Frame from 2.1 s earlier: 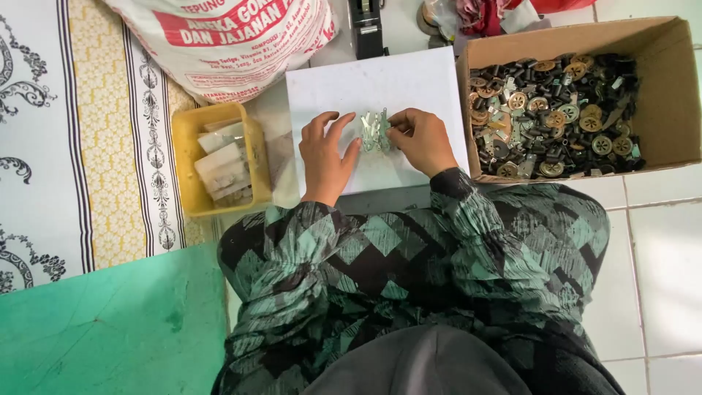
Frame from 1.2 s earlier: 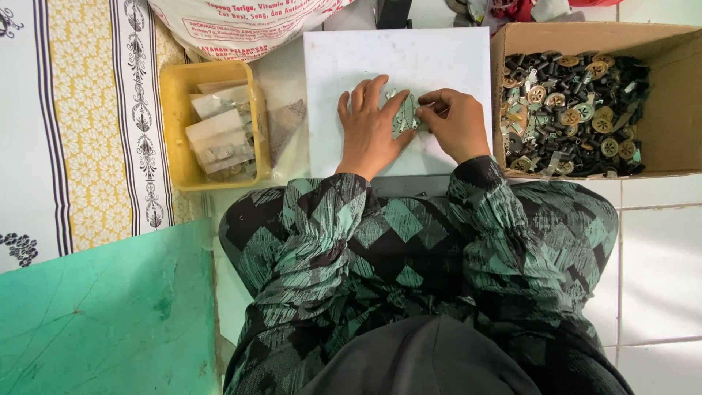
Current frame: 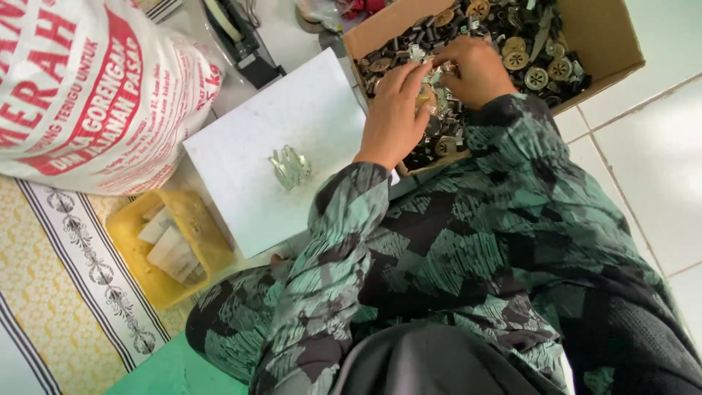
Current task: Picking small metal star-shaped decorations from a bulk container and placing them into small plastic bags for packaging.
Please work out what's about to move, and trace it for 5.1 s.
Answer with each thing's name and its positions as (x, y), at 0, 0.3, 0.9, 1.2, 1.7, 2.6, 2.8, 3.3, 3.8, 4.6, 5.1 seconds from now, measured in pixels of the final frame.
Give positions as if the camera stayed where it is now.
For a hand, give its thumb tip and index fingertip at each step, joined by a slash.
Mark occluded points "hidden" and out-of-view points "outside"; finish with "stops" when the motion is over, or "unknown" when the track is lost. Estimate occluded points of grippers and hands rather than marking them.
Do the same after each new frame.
small flat silver metal piece: hidden hidden hidden hidden (419, 78) (416, 54) (416, 54) (414, 53) (417, 54) stops
left hand: (430, 103)/(429, 64) (421, 128)/(422, 93) (412, 115)/(421, 108) (408, 108)/(416, 101) (421, 81)/(419, 84) (420, 58)/(422, 61) (417, 59)/(420, 55) (418, 64)/(421, 54) (420, 65)/(423, 53) stops
right hand: (438, 72)/(430, 60) (453, 101)/(455, 93) (442, 104)/(457, 91) (427, 104)/(451, 96) (446, 73)/(442, 60) (507, 54)/(498, 52) (489, 81)/(476, 59) (499, 80)/(501, 55) (460, 121)/(497, 76) (442, 81)/(445, 68) (451, 57)/(452, 59)

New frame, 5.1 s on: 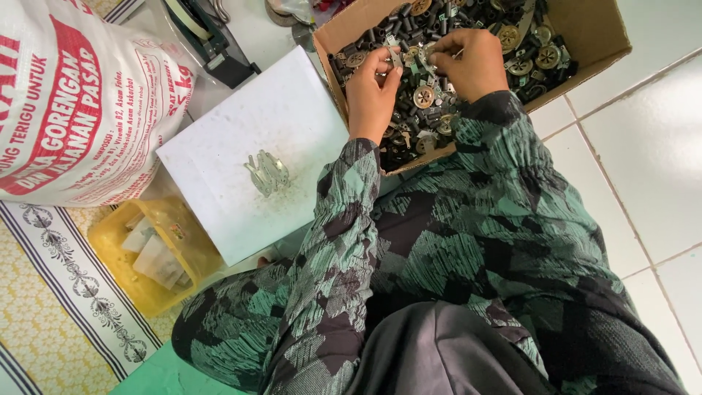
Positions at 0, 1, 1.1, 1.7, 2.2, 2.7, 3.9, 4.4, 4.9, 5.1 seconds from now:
small flat silver metal piece: (395, 57) (210, 239) (207, 233) (226, 216) (231, 216) hidden hidden hidden hidden hidden
small flat silver metal piece: (426, 59) (274, 236) (249, 234) (230, 215) (233, 211) hidden hidden hidden hidden hidden
left hand: (398, 69)/(398, 51) (217, 250)/(201, 230) (213, 244)/(194, 225) (226, 222)/(217, 214) (234, 223)/(224, 222) (206, 232)/(204, 227) (397, 128)/(394, 118) (393, 117)/(395, 95) (403, 118)/(399, 103) (397, 116)/(400, 95)
right hand: (432, 52)/(433, 54) (276, 237)/(265, 221) (252, 231)/(244, 217) (230, 208)/(223, 200) (232, 206)/(223, 196) (255, 212)/(249, 208) (437, 117)/(461, 84) (448, 108)/(447, 88) (448, 95)/(445, 86) (450, 95)/(427, 68)

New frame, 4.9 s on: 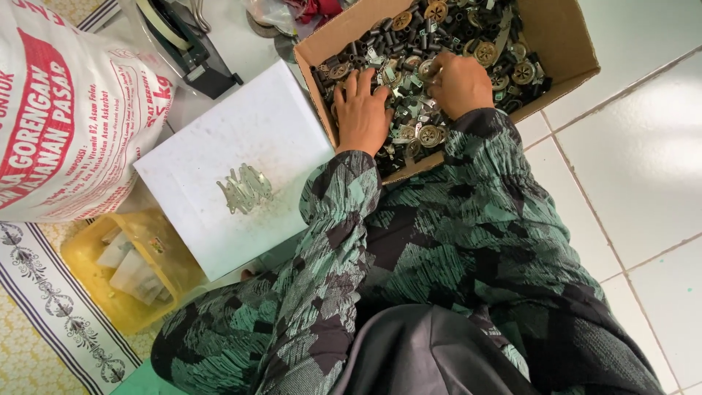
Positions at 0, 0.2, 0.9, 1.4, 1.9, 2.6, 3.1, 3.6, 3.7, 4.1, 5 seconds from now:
small flat silver metal piece: hidden hidden hidden hidden hidden (413, 98) (409, 80) (411, 68) (418, 58) (269, 171) (243, 195)
left hand: (390, 110)/(386, 95) (383, 108)/(387, 87) (383, 106)/(388, 98) (369, 92)/(381, 87) (380, 134)/(379, 137) (381, 118)/(388, 115) (391, 84)/(397, 75) (387, 75)/(386, 42) (378, 94)/(374, 62) (193, 228)/(174, 211) (241, 206)/(211, 186)
right hand: (434, 87)/(430, 78) (436, 87)/(412, 60) (451, 95)/(439, 78) (406, 117)/(391, 94) (412, 107)/(413, 84) (418, 93)/(417, 90) (404, 92)/(409, 98) (411, 67)/(415, 76) (419, 58)/(420, 61) (272, 172)/(281, 165) (246, 192)/(232, 178)

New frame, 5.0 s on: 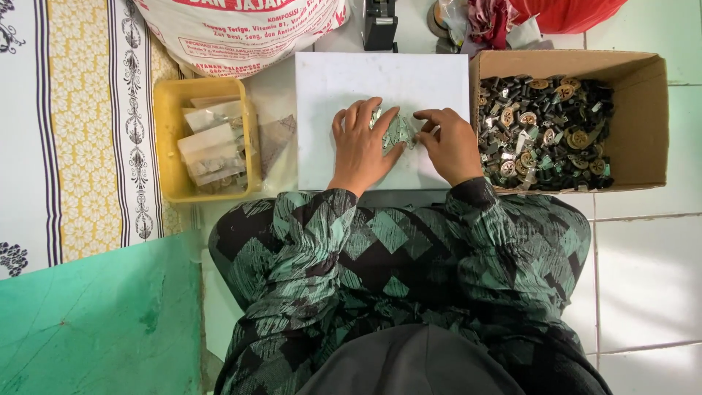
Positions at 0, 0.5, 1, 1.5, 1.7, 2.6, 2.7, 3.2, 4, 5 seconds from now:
left hand: (400, 143)/(395, 112) (403, 143)/(400, 110) (534, 144)/(544, 117) (480, 160)/(478, 161) (489, 170)/(479, 168) (486, 163)/(474, 170) (486, 163)/(474, 170) (484, 162)/(474, 170) (497, 167)/(484, 169) (495, 165)/(488, 171)
right hand: (420, 133)/(418, 116) (422, 142)/(421, 124) (583, 124)/(585, 113) (536, 139)/(506, 122) (542, 161)/(529, 157) (534, 126)/(518, 106) (526, 108)/(512, 88) (554, 149)/(529, 145) (504, 159)/(497, 124) (544, 127)/(530, 127)

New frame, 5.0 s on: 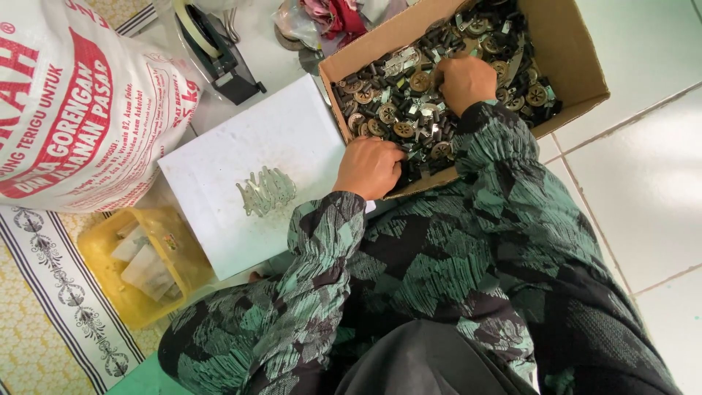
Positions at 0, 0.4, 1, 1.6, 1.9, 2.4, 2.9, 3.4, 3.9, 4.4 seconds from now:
small flat silver metal piece: hidden hidden hidden hidden hidden hidden hidden hidden (392, 122) (259, 238)
left hand: (396, 159)/(397, 165) (397, 158)/(401, 162) (399, 159)/(403, 160) (397, 164)/(389, 172) (400, 159)/(396, 166) (399, 160)/(390, 170) (403, 162)/(393, 169) (400, 155)/(401, 159) (380, 138)/(382, 136) (259, 233)/(257, 226)
right hand: (450, 78)/(437, 84) (442, 52)/(435, 45) (461, 74)/(446, 55) (391, 103)/(386, 92) (417, 87)/(414, 67) (415, 97)/(410, 83) (376, 102)/(376, 88) (404, 90)/(408, 97) (404, 120)/(407, 115) (288, 238)/(289, 218)

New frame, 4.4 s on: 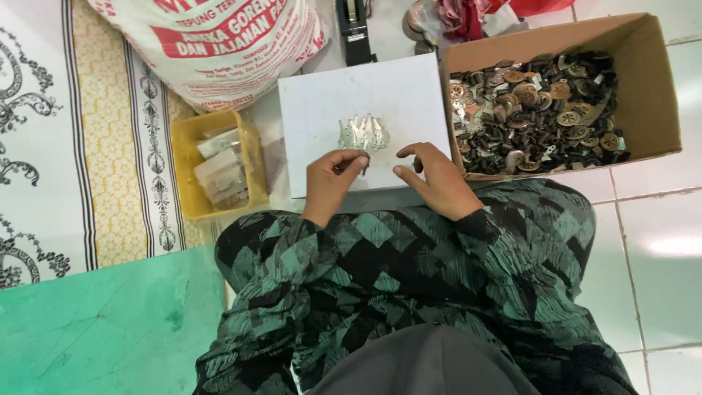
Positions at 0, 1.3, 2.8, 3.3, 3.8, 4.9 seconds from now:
small flat silver metal piece: (363, 163) (328, 138) hidden hidden hidden hidden
small flat silver metal piece: hidden hidden hidden hidden (500, 85) (367, 252)
small flat silver metal piece: hidden hidden hidden hidden (543, 88) (395, 226)
left hand: (367, 159)/(364, 155) (321, 140)/(321, 129) (449, 110)/(455, 113) (472, 99)/(491, 93) (503, 85)/(507, 81) (361, 253)/(365, 246)
right hand: (398, 165)/(398, 154) (340, 138)/(338, 125) (523, 124)/(531, 135) (502, 124)/(498, 132) (537, 94)/(545, 77) (394, 242)/(396, 231)

